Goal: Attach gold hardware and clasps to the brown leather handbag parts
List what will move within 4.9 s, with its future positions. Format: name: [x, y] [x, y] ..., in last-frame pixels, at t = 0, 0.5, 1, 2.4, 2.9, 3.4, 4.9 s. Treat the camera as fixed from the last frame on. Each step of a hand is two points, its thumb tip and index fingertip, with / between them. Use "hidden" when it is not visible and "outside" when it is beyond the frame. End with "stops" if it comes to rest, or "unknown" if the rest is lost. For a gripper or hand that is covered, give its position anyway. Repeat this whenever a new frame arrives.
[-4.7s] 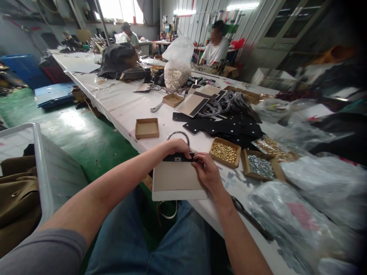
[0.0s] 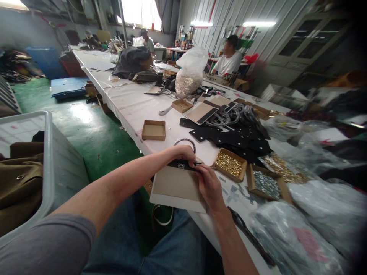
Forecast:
long black hand tool: [251, 237] [251, 237] [251, 237] [251, 237] [243, 220] [228, 166] [202, 174]
right hand: [199, 174]/[195, 166] [198, 174]/[193, 167] [199, 172]/[198, 167] [212, 175]/[211, 166] [237, 220]/[239, 215] [244, 159]/[235, 163] [231, 172]/[217, 183]

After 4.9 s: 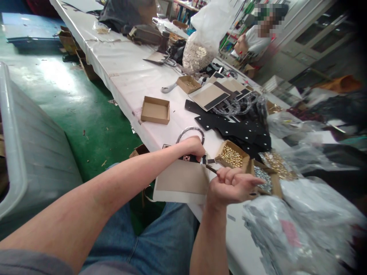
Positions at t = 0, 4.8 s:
long black hand tool: [225, 176] [248, 202]
right hand: [263, 180]/[235, 186] [242, 196]/[247, 197]

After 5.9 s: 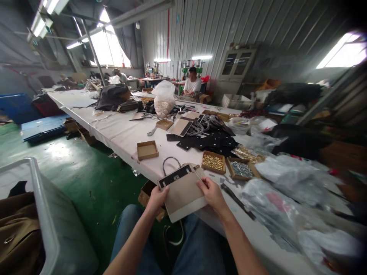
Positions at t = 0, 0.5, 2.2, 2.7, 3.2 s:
beige handbag panel with ring handle: [182, 192] [188, 183] [196, 186] stops
left hand: [167, 185]/[166, 185] [174, 180]/[172, 173] unknown
right hand: [199, 180]/[199, 181] [207, 180]/[211, 174] unknown

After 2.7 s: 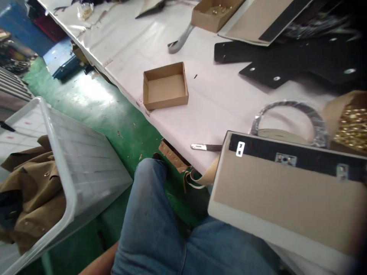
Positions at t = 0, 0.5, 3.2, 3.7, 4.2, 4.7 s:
long cream tape strip with tan backing: [196, 185] [196, 185] outside outside outside outside

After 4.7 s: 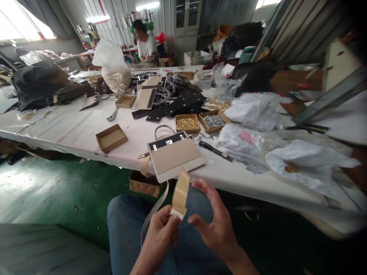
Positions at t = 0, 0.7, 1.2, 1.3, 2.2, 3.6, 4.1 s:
long cream tape strip with tan backing: [177, 213] [177, 215] [173, 211] [171, 208] [163, 168] [160, 147] [160, 146]
left hand: [179, 212]/[177, 225] [175, 221]/[173, 235] [172, 218]/[180, 221] [170, 217]/[179, 228] [158, 169]/[154, 182] [158, 146]/[153, 150] [157, 144]/[153, 151]
right hand: [192, 218]/[204, 182] [189, 213]/[184, 207] [173, 204]/[177, 226] [171, 204]/[178, 227] [171, 160]/[174, 163] [165, 142]/[167, 143] [164, 145]/[168, 144]

